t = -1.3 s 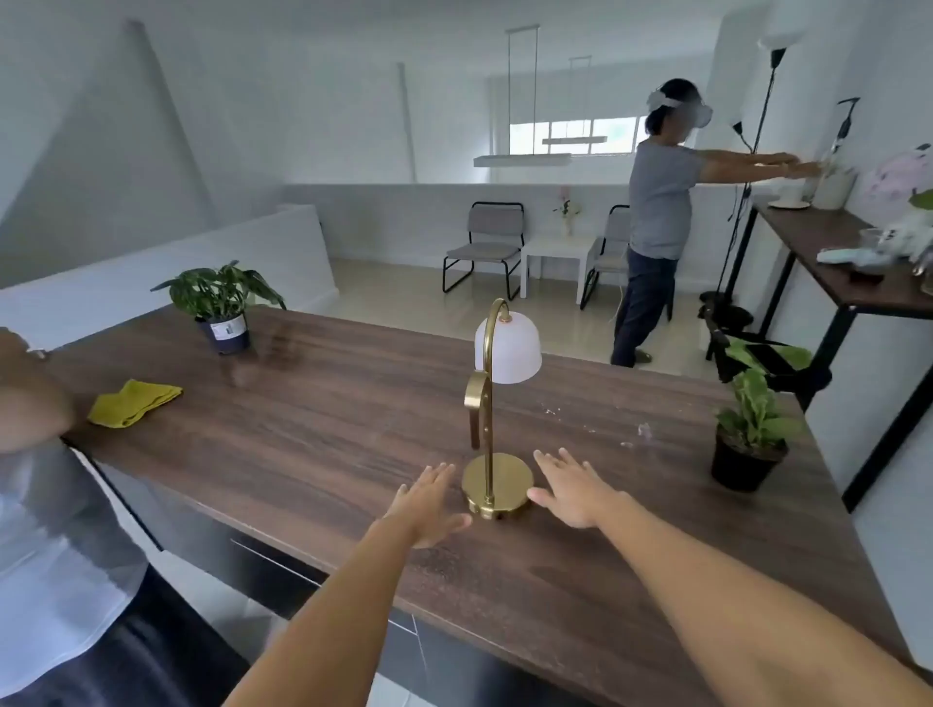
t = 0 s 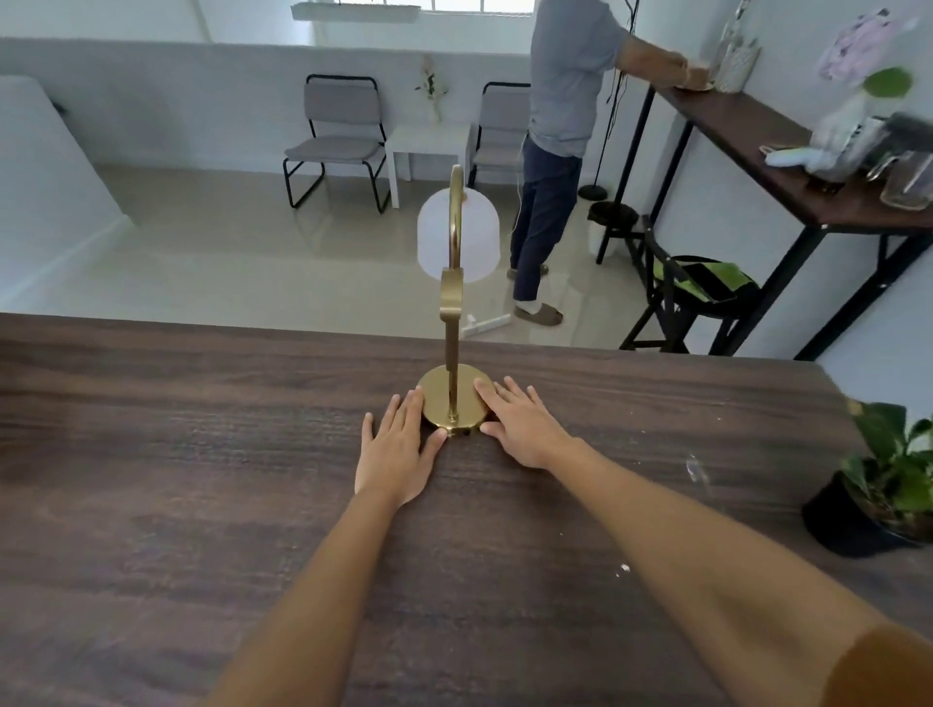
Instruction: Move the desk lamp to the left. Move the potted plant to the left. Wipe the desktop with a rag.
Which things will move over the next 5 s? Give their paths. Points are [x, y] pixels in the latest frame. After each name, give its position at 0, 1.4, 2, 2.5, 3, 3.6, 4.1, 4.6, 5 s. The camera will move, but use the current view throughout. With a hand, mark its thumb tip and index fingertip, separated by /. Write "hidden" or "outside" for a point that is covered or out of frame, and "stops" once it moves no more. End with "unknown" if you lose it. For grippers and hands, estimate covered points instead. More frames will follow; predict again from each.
small green plant in black pot: [879, 488] [882, 495] [620, 340] [557, 341] stops
left hand: [441, 426]/[415, 387] [911, 544]/[858, 493] [627, 365]/[597, 342] [552, 382]/[522, 361] outside/[486, 641] outside/[484, 642] outside/[464, 647] outside/[460, 653] outside/[437, 659]
right hand: [485, 420]/[480, 374] outside/[932, 490] [644, 366]/[652, 339] [633, 401]/[634, 367] outside outside/[619, 696] [693, 695]/[719, 624] outside outside

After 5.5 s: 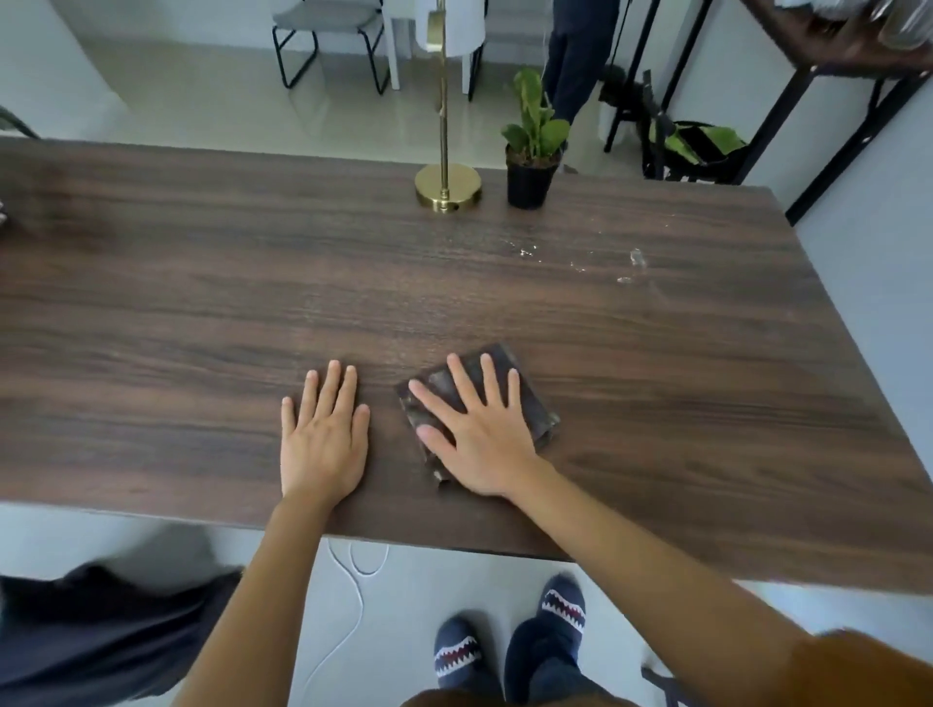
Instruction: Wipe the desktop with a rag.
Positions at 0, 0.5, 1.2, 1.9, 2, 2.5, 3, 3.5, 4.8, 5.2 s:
dark gray folded rag: [477, 413] [521, 336] [478, 366] [456, 406] [495, 477] [470, 387] [633, 383] [677, 490] [914, 535] [735, 525]
left hand: [360, 406]/[347, 367] [356, 405]/[343, 367] [356, 407]/[344, 369] [349, 413]/[338, 374] [348, 414]/[337, 375] [345, 416]/[333, 377] [338, 420]/[324, 382] [340, 420]/[326, 383] [521, 418]/[492, 376] [553, 390]/[510, 355]
right hand: [424, 424]/[420, 383] [465, 330]/[483, 300] [425, 366]/[439, 328] [399, 415]/[408, 371] [434, 498]/[434, 446] [408, 392]/[424, 351] [573, 353]/[608, 331] [612, 468]/[631, 427] [845, 502]/[866, 463] [680, 526]/[684, 465]

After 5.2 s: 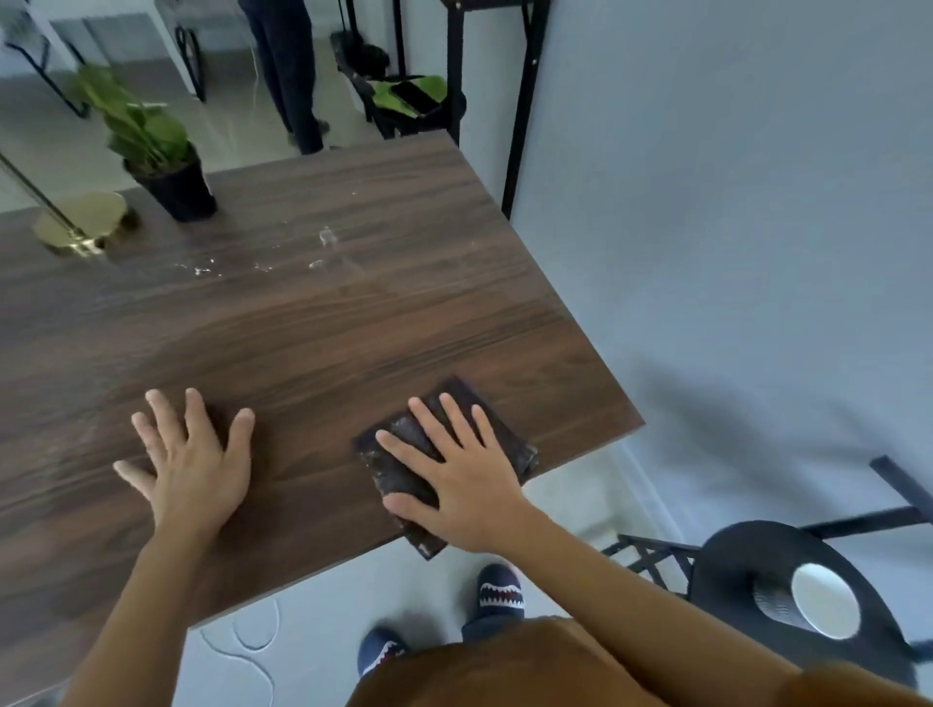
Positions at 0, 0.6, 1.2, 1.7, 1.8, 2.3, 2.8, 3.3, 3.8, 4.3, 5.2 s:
dark gray folded rag: [445, 464] [561, 349] [495, 248] [543, 350] [525, 310] [405, 310] [348, 262] [442, 173] [463, 203] [362, 158] [314, 220]
left hand: [245, 413]/[192, 393] [287, 391]/[232, 376] [289, 392]/[232, 375] [264, 320]/[210, 312] [266, 320]/[211, 310] [249, 337]/[209, 315] [245, 336]/[208, 315] [251, 333]/[217, 319] [249, 328]/[210, 308] stops
right hand: [394, 491]/[390, 430] [534, 354]/[537, 306] [470, 254]/[476, 220] [514, 366]/[534, 301] [492, 319]/[515, 264] [373, 315]/[361, 288] [302, 270]/[302, 235] [401, 168]/[418, 146] [424, 205]/[434, 178] [318, 148]/[341, 133] [275, 226]/[266, 199]

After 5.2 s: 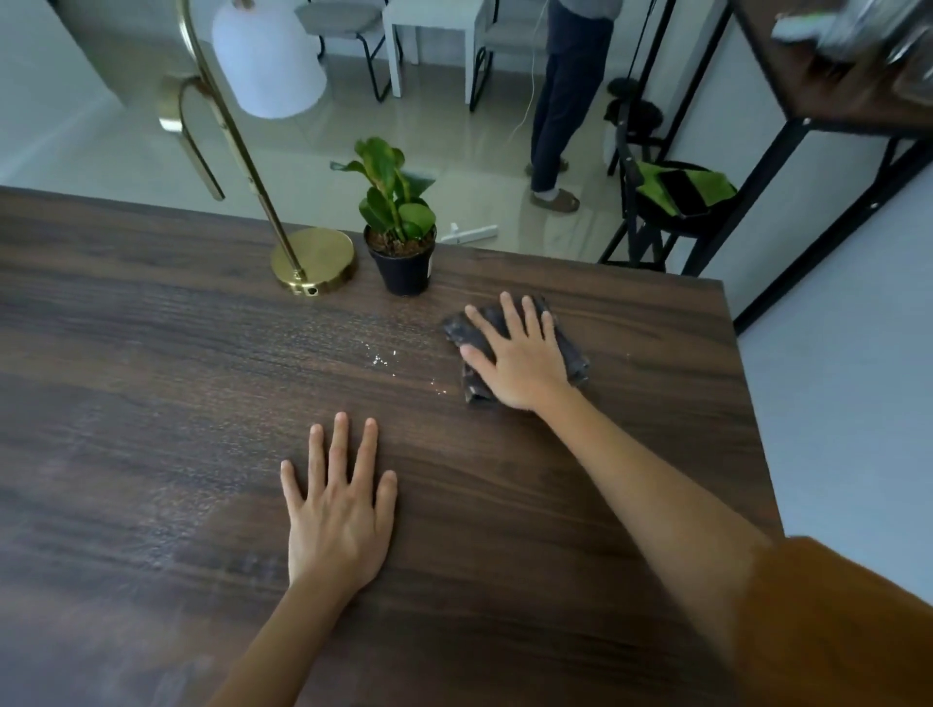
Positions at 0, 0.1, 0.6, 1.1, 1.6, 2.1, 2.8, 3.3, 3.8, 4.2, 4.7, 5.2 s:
dark gray folded rag: [513, 350] [572, 409] [487, 417] [566, 360] [551, 463] [332, 550] [415, 640] [249, 624] [423, 563] outside [417, 605] [467, 404]
left hand: [386, 473]/[363, 421] [387, 472]/[364, 420] [359, 467]/[336, 413] [159, 511]/[148, 469] [161, 509]/[145, 459] [147, 514]/[133, 461] [142, 514]/[131, 459] [140, 515]/[133, 461] [141, 516]/[135, 462] [148, 523]/[138, 468] [283, 469]/[283, 415] [391, 296]/[334, 242]
right hand: [469, 344]/[475, 305] [525, 405]/[524, 357] [432, 415]/[442, 367] [511, 333]/[554, 310] [491, 449]/[521, 398] [275, 560]/[296, 489] [365, 637]/[396, 551] [172, 640]/[209, 550] [349, 536]/[406, 479] [430, 699]/[464, 600] [356, 604]/[380, 526] [413, 389]/[442, 344]

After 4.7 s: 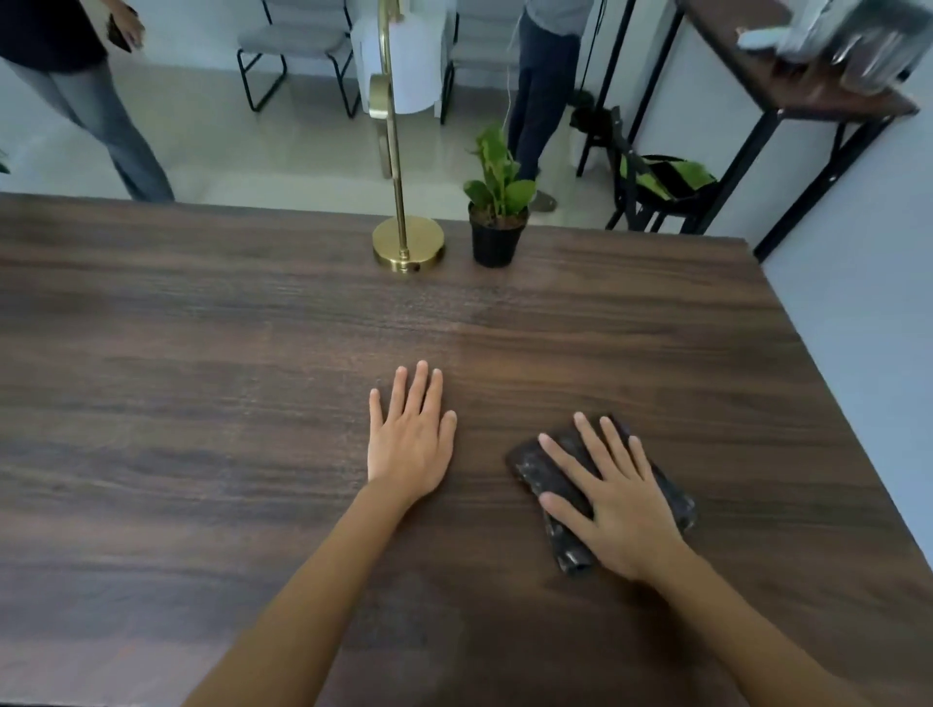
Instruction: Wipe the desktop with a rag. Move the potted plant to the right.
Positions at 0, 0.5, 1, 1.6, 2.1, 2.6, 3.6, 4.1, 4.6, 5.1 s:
small green plant in black pot: [497, 207] [497, 207] [470, 187] stops
dark gray folded rag: [601, 488] [583, 342] [591, 252] [583, 270] [596, 289] [615, 303] [503, 529] [897, 622] [891, 593] hidden
left hand: [448, 407]/[432, 366] [511, 259]/[446, 220] [503, 216]/[423, 172] [432, 289]/[407, 249] [375, 334]/[352, 306] [372, 334]/[352, 307] [404, 382]/[400, 357] [508, 470]/[465, 424] [486, 378]/[462, 353] [456, 205]/[447, 195]
right hand: [550, 496]/[546, 439] [536, 336]/[547, 300] [553, 235]/[569, 220] [545, 252]/[572, 237] [554, 272]/[572, 253] [571, 290]/[584, 264] [444, 539]/[446, 471] [821, 600]/[819, 520] [709, 425]/[705, 383] [510, 221]/[509, 217]

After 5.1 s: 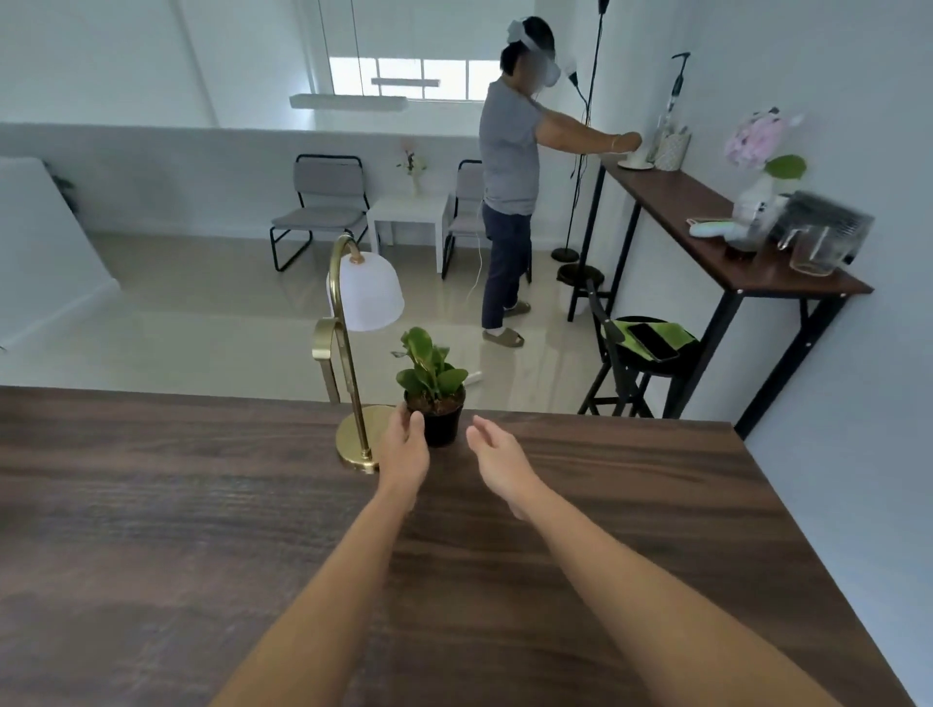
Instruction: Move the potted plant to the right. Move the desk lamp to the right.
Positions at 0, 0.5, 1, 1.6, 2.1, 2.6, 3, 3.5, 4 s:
brass desk lamp with white shade: [347, 364] [347, 364] [347, 364] [347, 364] [347, 364] [357, 355] [454, 372] [499, 371] [607, 372]
small green plant in black pot: [433, 392] [470, 386] [700, 402] [724, 418] stops
left hand: [415, 413]/[409, 398] [462, 399]/[447, 381] [695, 418]/[683, 388] [633, 439]/[605, 416] [399, 472]/[344, 453] [408, 458]/[352, 447] [462, 480]/[445, 436] [534, 509]/[476, 458] [578, 491]/[567, 436]
right hand: [471, 428]/[474, 416] [493, 395]/[488, 388] [727, 414]/[718, 408] [727, 452]/[756, 443] [432, 439]/[429, 436] [394, 430]/[406, 406] [478, 466]/[496, 419] [525, 459]/[527, 430] [607, 484]/[627, 448]

